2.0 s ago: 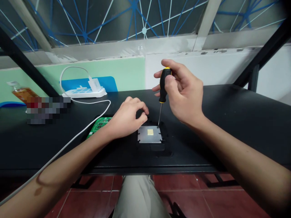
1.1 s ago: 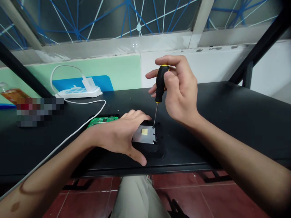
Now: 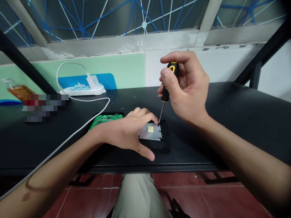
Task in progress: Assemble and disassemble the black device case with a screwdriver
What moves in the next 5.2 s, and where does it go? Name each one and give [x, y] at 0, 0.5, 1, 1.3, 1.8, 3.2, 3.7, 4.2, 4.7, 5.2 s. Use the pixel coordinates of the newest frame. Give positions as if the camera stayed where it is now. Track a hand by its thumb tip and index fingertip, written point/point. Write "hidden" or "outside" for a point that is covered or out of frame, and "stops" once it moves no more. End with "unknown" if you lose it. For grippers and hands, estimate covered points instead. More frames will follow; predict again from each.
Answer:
black and yellow screwdriver: [166, 94] [166, 92] [164, 92] [164, 99] [160, 96] [161, 96] [161, 97] [161, 100] stops
right hand: [165, 71]/[162, 63] [180, 65]/[163, 61] [166, 69]/[160, 62] [156, 77]/[160, 68] [156, 80]/[155, 61] [160, 78]/[157, 60] [159, 79]/[157, 62] [155, 82]/[155, 64] [154, 82]/[156, 66] [155, 82]/[156, 67]

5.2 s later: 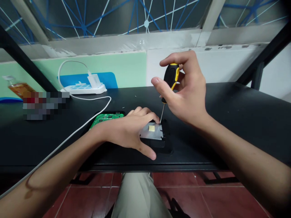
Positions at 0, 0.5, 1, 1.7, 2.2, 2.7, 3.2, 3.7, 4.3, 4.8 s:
black and yellow screwdriver: [165, 99] [165, 99] [165, 99] [163, 96] [162, 97] [176, 79] [160, 89] [156, 92] [168, 84] [176, 95]
left hand: [157, 161]/[159, 126] [156, 161]/[158, 126] [155, 159]/[158, 126] [155, 159]/[158, 125] [155, 159]/[158, 126] [155, 119]/[153, 107] [139, 88]/[143, 96] [139, 88]/[143, 97] [140, 92]/[144, 101] [147, 108]/[154, 116]
right hand: [158, 81]/[159, 65] [159, 79]/[159, 68] [160, 77]/[160, 67] [160, 76]/[156, 66] [157, 76]/[155, 68] [183, 60]/[192, 33] [160, 79]/[165, 61] [155, 84]/[159, 66] [176, 67]/[176, 53] [177, 76]/[174, 73]

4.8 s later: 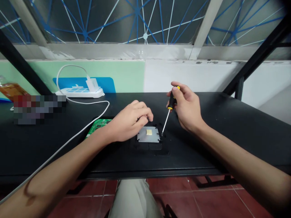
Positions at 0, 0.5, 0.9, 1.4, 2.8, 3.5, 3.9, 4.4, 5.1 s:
left hand: [145, 116]/[151, 122] [146, 118]/[151, 124] [146, 118]/[151, 125] [149, 131]/[155, 142] [149, 136]/[158, 145] stops
right hand: [172, 87]/[170, 83] [167, 90]/[166, 87] [168, 90]/[167, 86] [169, 89]/[168, 84] [170, 89]/[169, 83] [172, 89]/[170, 82] stops

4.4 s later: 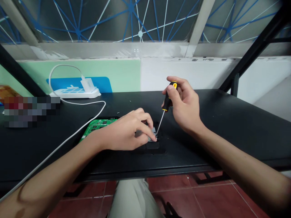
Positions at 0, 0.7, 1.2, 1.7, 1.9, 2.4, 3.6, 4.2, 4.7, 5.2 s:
left hand: [146, 135]/[156, 143] [145, 135]/[156, 144] [146, 135]/[157, 144] [145, 135]/[156, 144] [145, 135]/[156, 144] [145, 135]/[156, 145] [150, 144]/[155, 136] [151, 159]/[155, 121] [153, 157]/[156, 122] [153, 157]/[156, 122]
right hand: [168, 86]/[166, 79] [168, 86]/[166, 78] [169, 86]/[167, 78] [169, 86]/[167, 78] [171, 86]/[167, 78] [170, 87]/[167, 77] [170, 88]/[167, 79] [180, 91]/[172, 75] [165, 96]/[167, 73] [171, 92]/[170, 71]

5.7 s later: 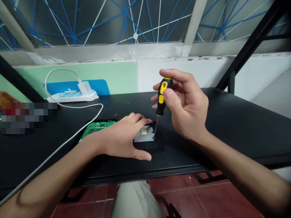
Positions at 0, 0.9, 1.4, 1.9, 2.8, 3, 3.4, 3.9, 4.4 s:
black and yellow screwdriver: [161, 107] [164, 114] [163, 116] [162, 116] [159, 110] [161, 116] [161, 115] stops
right hand: [166, 93]/[161, 74] [161, 97]/[162, 79] [158, 100]/[161, 79] [158, 100]/[161, 80] [160, 100]/[159, 74] [159, 102]/[159, 80] [156, 102]/[159, 79] [157, 102]/[158, 78] [160, 101]/[158, 79]

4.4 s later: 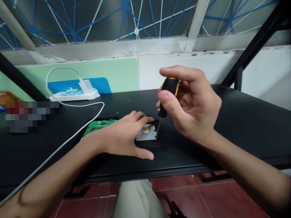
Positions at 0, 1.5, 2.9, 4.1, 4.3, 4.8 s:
black and yellow screwdriver: [163, 111] [165, 111] [165, 102] [167, 95] [170, 94] [158, 97]
left hand: [154, 158]/[156, 121] [154, 159]/[155, 121] [153, 159]/[158, 121] [154, 162]/[156, 120] [151, 136]/[151, 115] [130, 112]/[135, 113]
right hand: [163, 98]/[161, 74] [169, 100]/[162, 80] [150, 110]/[160, 80] [160, 102]/[173, 67] [172, 84]/[191, 57] [158, 94]/[171, 79]

